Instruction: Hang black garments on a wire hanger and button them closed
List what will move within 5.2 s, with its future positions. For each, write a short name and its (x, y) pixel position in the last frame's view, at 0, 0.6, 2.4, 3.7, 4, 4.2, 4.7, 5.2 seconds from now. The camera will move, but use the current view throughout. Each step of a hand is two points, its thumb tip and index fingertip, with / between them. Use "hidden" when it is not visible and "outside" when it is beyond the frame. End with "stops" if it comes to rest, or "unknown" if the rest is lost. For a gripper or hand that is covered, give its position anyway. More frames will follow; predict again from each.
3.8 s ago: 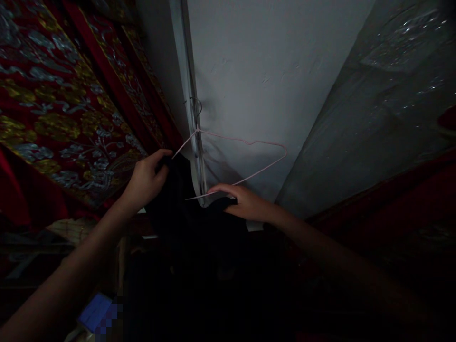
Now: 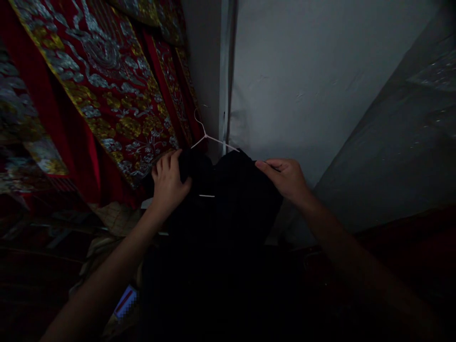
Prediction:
black garment: (221, 233) (222, 272) (224, 272) (224, 258) (223, 234) (226, 224) (236, 220) (230, 215)
pale pink wire hanger: (207, 152) (226, 198) (210, 206) (207, 187) (209, 154) (212, 142) (237, 144) (227, 141)
left hand: (189, 177)/(183, 153) (153, 236)/(159, 227) (185, 215)/(189, 201) (167, 202)/(166, 199) (185, 188)/(174, 178) (197, 176)/(183, 168) (208, 167)/(205, 161) (216, 159)/(207, 166)

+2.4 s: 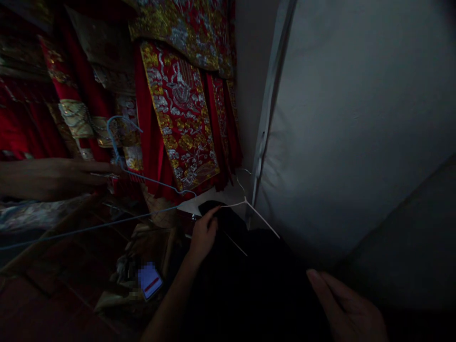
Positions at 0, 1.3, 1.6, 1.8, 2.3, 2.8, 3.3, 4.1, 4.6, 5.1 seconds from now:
black garment: (246, 285) (248, 268) (250, 245) (253, 236) (265, 235) (259, 228) (261, 232) (257, 229) stops
pale pink wire hanger: (239, 216) (239, 197) (245, 168) (249, 157) (273, 162) (265, 159) (265, 164) (271, 171) stops
left hand: (216, 218)/(220, 207) (203, 203)/(201, 201) (220, 194)/(211, 184) (231, 186)/(220, 177) (243, 179)/(241, 174) (253, 173)/(243, 178) (257, 183)/(247, 185) (260, 211)/(252, 211) (258, 215)/(253, 214) (244, 222)/(240, 217)

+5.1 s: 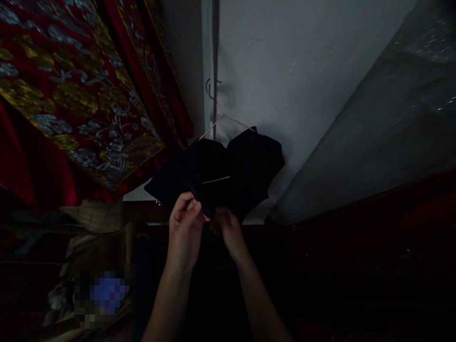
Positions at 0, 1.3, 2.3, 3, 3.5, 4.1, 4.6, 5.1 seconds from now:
black garment: (217, 204) (221, 209) (230, 216) (225, 215) (224, 212) (223, 212) stops
left hand: (200, 203)/(195, 198) (221, 223)/(222, 227) (228, 182)/(227, 180) (227, 171)/(222, 177) stops
right hand: (216, 209)/(214, 217) (225, 158)/(224, 167) (225, 165)/(224, 175) (225, 161)/(222, 172) (226, 153)/(227, 166) (222, 163)/(219, 165) (223, 162)/(222, 164) (222, 160)/(220, 159)

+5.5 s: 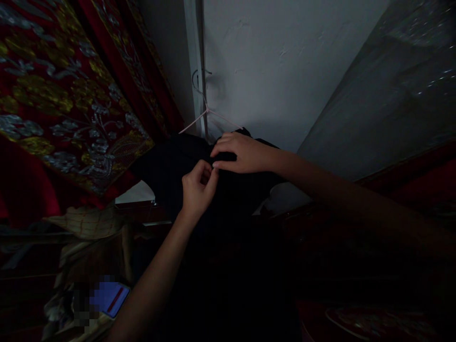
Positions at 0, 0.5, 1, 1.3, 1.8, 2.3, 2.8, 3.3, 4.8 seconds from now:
black garment: (217, 209) (215, 210) (214, 211) (213, 211) (214, 211) (213, 208) (213, 205) (215, 205) (202, 204)
left hand: (219, 169)/(213, 178) (219, 169)/(212, 177) (219, 170)/(212, 179) (218, 168)/(211, 178) (218, 169)/(213, 177) (217, 163)/(213, 170) (209, 146)/(211, 146) (205, 144)/(206, 147) (199, 140)/(198, 144)
right hand: (216, 164)/(213, 160) (213, 159)/(213, 160) (209, 158)/(212, 160) (208, 156)/(211, 159) (210, 156)/(212, 158) (216, 137)/(214, 137) (215, 146)/(211, 143) (211, 144)/(202, 146) (205, 150)/(206, 164)

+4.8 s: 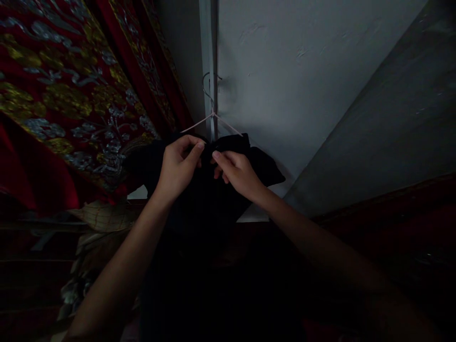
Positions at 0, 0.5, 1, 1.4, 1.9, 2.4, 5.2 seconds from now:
black garment: (207, 209) (212, 209) (205, 208) (212, 209) (219, 214) (232, 212) (205, 262)
left hand: (207, 144)/(206, 148) (200, 147)/(200, 152) (147, 145)/(149, 148) (127, 143)/(127, 150) (155, 161)/(154, 155) unknown
right hand: (212, 155)/(214, 168) (211, 168)/(213, 179) (207, 204)/(215, 213) (205, 227)/(213, 238) (191, 252)/(203, 263) (198, 240)/(206, 251) (248, 322)/(234, 306)

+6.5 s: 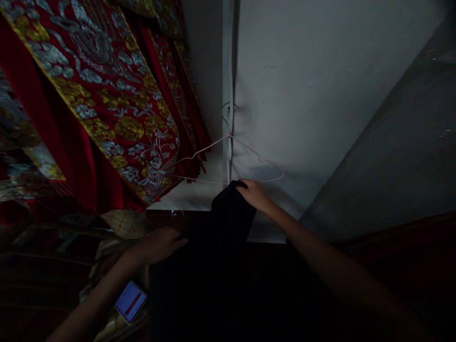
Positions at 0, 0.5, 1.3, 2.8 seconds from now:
black garment: (217, 247) (237, 248) (235, 269) (241, 286)
pale pink wire hanger: (228, 157) (245, 180) (231, 198) (203, 208)
left hand: (190, 241)/(180, 251) (189, 199)/(194, 199) (208, 214)/(209, 212) (172, 215)/(169, 223)
right hand: (236, 187)/(232, 190) (266, 198)/(269, 207) (264, 228)/(254, 223) (239, 220)/(240, 226)

